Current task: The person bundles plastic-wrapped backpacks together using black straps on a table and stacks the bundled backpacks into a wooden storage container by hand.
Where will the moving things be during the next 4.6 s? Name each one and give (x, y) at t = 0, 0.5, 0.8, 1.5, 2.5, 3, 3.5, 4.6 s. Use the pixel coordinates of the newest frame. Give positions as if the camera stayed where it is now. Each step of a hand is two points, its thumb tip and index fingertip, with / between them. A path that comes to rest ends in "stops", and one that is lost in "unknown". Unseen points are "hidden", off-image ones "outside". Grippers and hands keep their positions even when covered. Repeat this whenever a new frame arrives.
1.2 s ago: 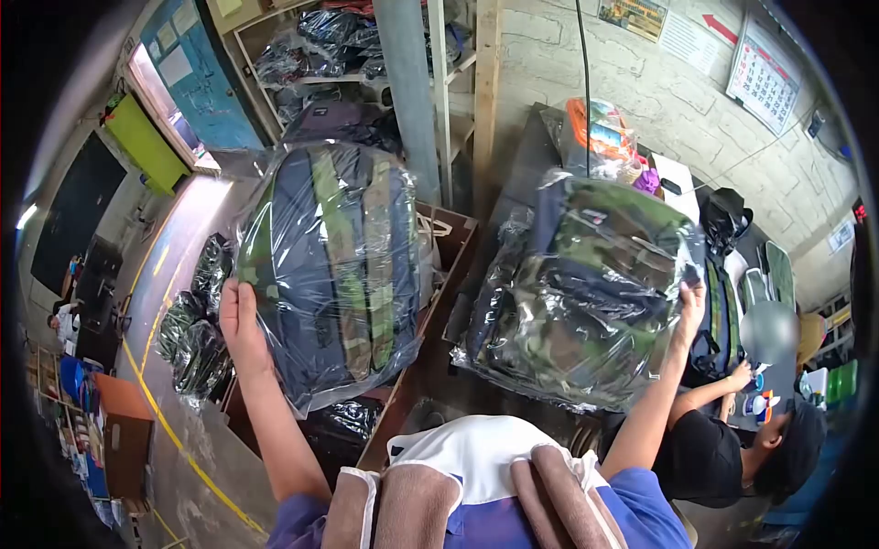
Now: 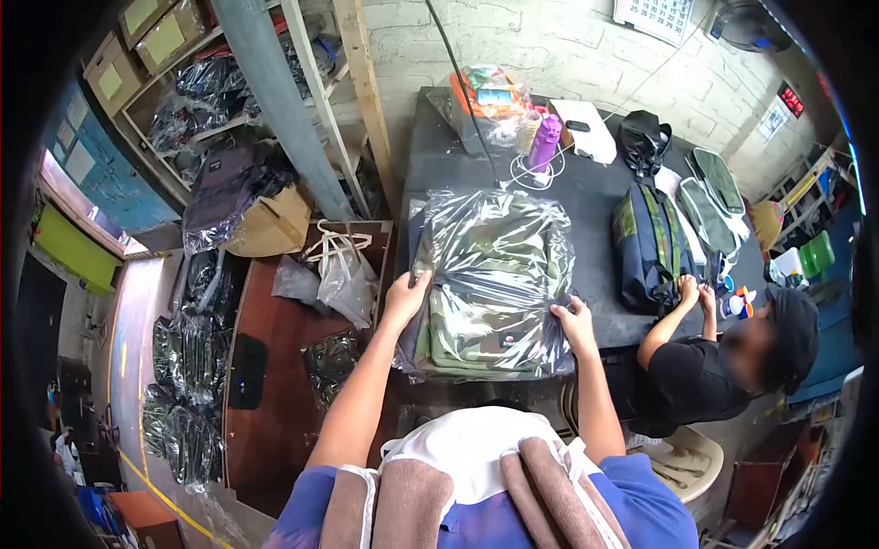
plastic-wrapped camouflage backpack: (492, 284) (506, 269) (510, 239) (510, 239) (510, 239) (510, 239) (510, 239) (487, 211)
black strap: hidden hidden hidden (384, 273) (393, 252) (454, 281) (497, 292) (526, 191)
left hand: (427, 271)/(418, 278) (395, 290)/(399, 273) (406, 286)/(403, 277) (367, 269)/(358, 267) (360, 243)/(352, 260) (505, 322)/(503, 319) (530, 281)/(513, 277) (437, 187)/(412, 216)
right hand: (555, 306)/(556, 301) (559, 300)/(561, 284) (574, 285)/(579, 295) (587, 268)/(588, 277) (626, 252)/(631, 270) (489, 271)/(482, 279) (494, 271)/(494, 283) (643, 189)/(642, 187)

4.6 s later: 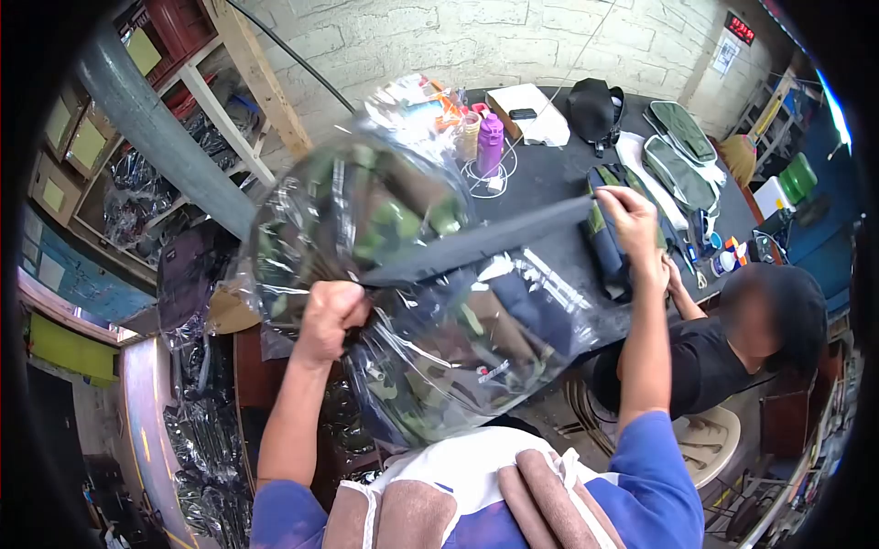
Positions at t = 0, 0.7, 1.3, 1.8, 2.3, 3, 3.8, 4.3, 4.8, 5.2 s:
plastic-wrapped camouflage backpack: (419, 288) (478, 314) (477, 323) (457, 330) (458, 336) (453, 324) (453, 324) (453, 324) (453, 327) (443, 345)
black strap: (460, 250) (484, 314) (475, 333) (471, 304) (467, 319) (468, 323) (442, 320) (447, 316) (449, 319) (444, 347)
left hand: (355, 287)/(340, 324) (473, 308)/(464, 317) (465, 335)/(464, 336) (465, 316)/(456, 314) (457, 318)/(452, 328) (455, 316)/(448, 321) (441, 319)/(438, 324) (443, 307)/(447, 311) (406, 315)/(397, 310) (418, 417)/(391, 387)
right hand: (603, 195)/(601, 191) (462, 397)/(457, 404) (487, 386)/(499, 386) (470, 287)/(476, 284) (473, 316)/(477, 299) (461, 359)/(473, 358) (446, 326)/(446, 322) (450, 316)/(450, 309) (481, 316)/(491, 294) (527, 373)/(533, 341)

